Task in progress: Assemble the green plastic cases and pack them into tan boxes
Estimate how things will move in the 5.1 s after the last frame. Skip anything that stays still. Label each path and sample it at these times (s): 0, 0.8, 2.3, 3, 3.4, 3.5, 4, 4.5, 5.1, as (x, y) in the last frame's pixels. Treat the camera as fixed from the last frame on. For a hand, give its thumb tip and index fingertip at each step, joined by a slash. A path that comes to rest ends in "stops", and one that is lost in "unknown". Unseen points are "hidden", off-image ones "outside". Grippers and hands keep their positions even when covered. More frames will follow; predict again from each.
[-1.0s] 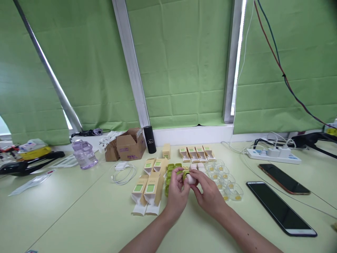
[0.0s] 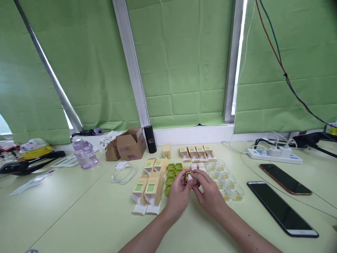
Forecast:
green plastic cap with white insert: (188, 177) (191, 174) (190, 177) (185, 173) (185, 173) (185, 173) (183, 171) (180, 168) (177, 166)
clear plastic case with yellow sticker: hidden hidden hidden hidden (221, 190) (221, 188) (194, 191) (194, 185) (191, 171)
left hand: (194, 178)/(191, 170) (189, 175)/(186, 166) (193, 183)/(190, 171) (185, 172)/(185, 175) (184, 170)/(185, 174) (183, 170)/(185, 175) (180, 168)/(182, 174) (177, 167)/(179, 171) (173, 165)/(176, 167)
right hand: (196, 183)/(189, 175) (195, 178)/(194, 169) (200, 170)/(197, 182) (209, 163)/(207, 171) (226, 191)/(221, 188) (230, 194)/(225, 195) (203, 197)/(197, 196) (197, 190)/(192, 179) (198, 169)/(195, 169)

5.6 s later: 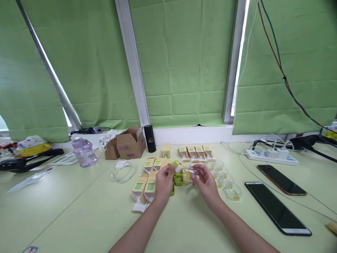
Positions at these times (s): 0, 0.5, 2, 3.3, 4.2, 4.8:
green plastic cap with white insert: (177, 166) (178, 166) (182, 170) (184, 172) (187, 173) (188, 172)
left hand: (173, 165)/(176, 168) (174, 165)/(176, 168) (180, 168)/(181, 172) (184, 171)/(183, 171) (186, 175)/(182, 167) (188, 179)/(184, 168)
right hand: (191, 173)/(194, 168) (192, 173)/(193, 170) (190, 177)/(191, 169) (186, 181)/(189, 169) (189, 178)/(192, 167) (190, 176)/(190, 168)

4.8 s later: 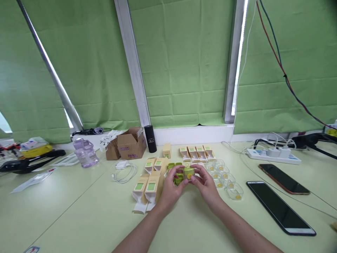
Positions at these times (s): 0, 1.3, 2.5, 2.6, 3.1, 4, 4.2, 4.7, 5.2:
green plastic cap with white insert: (189, 171) (190, 170) (187, 175) (187, 175) (191, 186) stops
clear plastic case with yellow sticker: (189, 176) (194, 171) (192, 176) (191, 177) (191, 194) stops
left hand: (188, 178)/(185, 168) (181, 171)/(182, 177) (188, 182)/(187, 169) (187, 183)/(187, 169) (193, 197)/(196, 181) (185, 172)/(186, 166) (180, 163)/(182, 158) (187, 158)/(184, 154) (184, 156)/(181, 152)
right hand: (191, 175)/(191, 168) (197, 170)/(196, 168) (189, 180)/(195, 164) (190, 180)/(195, 165) (201, 168)/(202, 163) stops

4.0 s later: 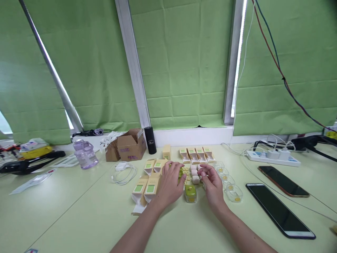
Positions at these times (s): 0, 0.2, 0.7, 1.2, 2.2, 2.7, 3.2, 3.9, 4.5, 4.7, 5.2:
tan box with green label: (184, 155) (184, 155) (184, 153) (184, 153) (198, 162) (197, 166) (187, 173) (186, 174) (182, 166) (184, 167) (186, 172)
left hand: (185, 174)/(186, 168) (179, 165)/(182, 160) (186, 160)/(183, 156) (184, 158)/(181, 154) (183, 188)/(192, 172) (186, 174)/(185, 157) (181, 179)/(182, 167) (184, 181)/(182, 169) (183, 176)/(180, 163) (182, 173)/(179, 162) (180, 170)/(173, 160)
right hand: (202, 171)/(201, 166) (202, 170)/(201, 166) (202, 170)/(200, 166) (202, 169)/(200, 166) (196, 167)/(196, 164) (196, 173)/(197, 166) (198, 178)/(196, 163) (201, 170)/(198, 161) (202, 176)/(199, 165) (201, 177)/(199, 165) (199, 179)/(195, 168)

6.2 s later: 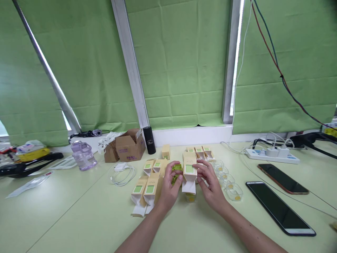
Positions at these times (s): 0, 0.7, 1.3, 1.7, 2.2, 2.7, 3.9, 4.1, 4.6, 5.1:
left hand: (183, 175)/(180, 164) (187, 176)/(185, 167) (186, 175)/(184, 168) (187, 176)/(186, 169) (190, 185)/(188, 164) (193, 186)/(187, 165) (187, 177)/(182, 167) stops
right hand: (199, 175)/(193, 167) (196, 178)/(192, 167) (195, 179)/(191, 168) (195, 177)/(192, 168) (197, 173)/(196, 165) (196, 174)/(194, 167) (195, 178)/(191, 170) (195, 178)/(191, 171) (193, 181)/(191, 171) (193, 180)/(191, 172)

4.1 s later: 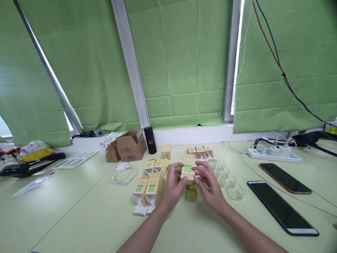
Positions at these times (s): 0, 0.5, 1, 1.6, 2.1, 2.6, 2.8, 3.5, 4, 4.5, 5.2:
green plastic cap with white insert: (192, 190) (192, 190) (192, 190) (192, 190) (192, 190) (192, 190) (192, 190) (192, 190) (192, 190) (192, 190) (204, 165)
clear plastic case with yellow sticker: (192, 198) (192, 198) (192, 198) (192, 198) (192, 198) (192, 198) (192, 198) (192, 198) (192, 198) (192, 198) (202, 169)
tan box with green label: (188, 168) (188, 168) (189, 168) (189, 168) (189, 168) (189, 168) (188, 166) (185, 163) (180, 164) (177, 165) (184, 173)
left hand: (188, 176)/(183, 166) (188, 176)/(184, 167) (188, 175)/(184, 167) (189, 174)/(184, 168) (188, 174)/(184, 168) (191, 177)/(185, 167) (187, 176)/(184, 166) (184, 173)/(179, 163) (184, 170)/(178, 164) (175, 165)/(171, 159) (182, 175)/(180, 163)
right hand: (196, 178)/(192, 170) (194, 180)/(192, 171) (194, 179)/(192, 172) (195, 178)/(192, 172) (195, 177)/(192, 174) (196, 177)/(192, 170) (194, 177)/(191, 168) (193, 184)/(186, 171) (195, 186)/(185, 172) (194, 191)/(189, 184) (205, 170)/(203, 161)

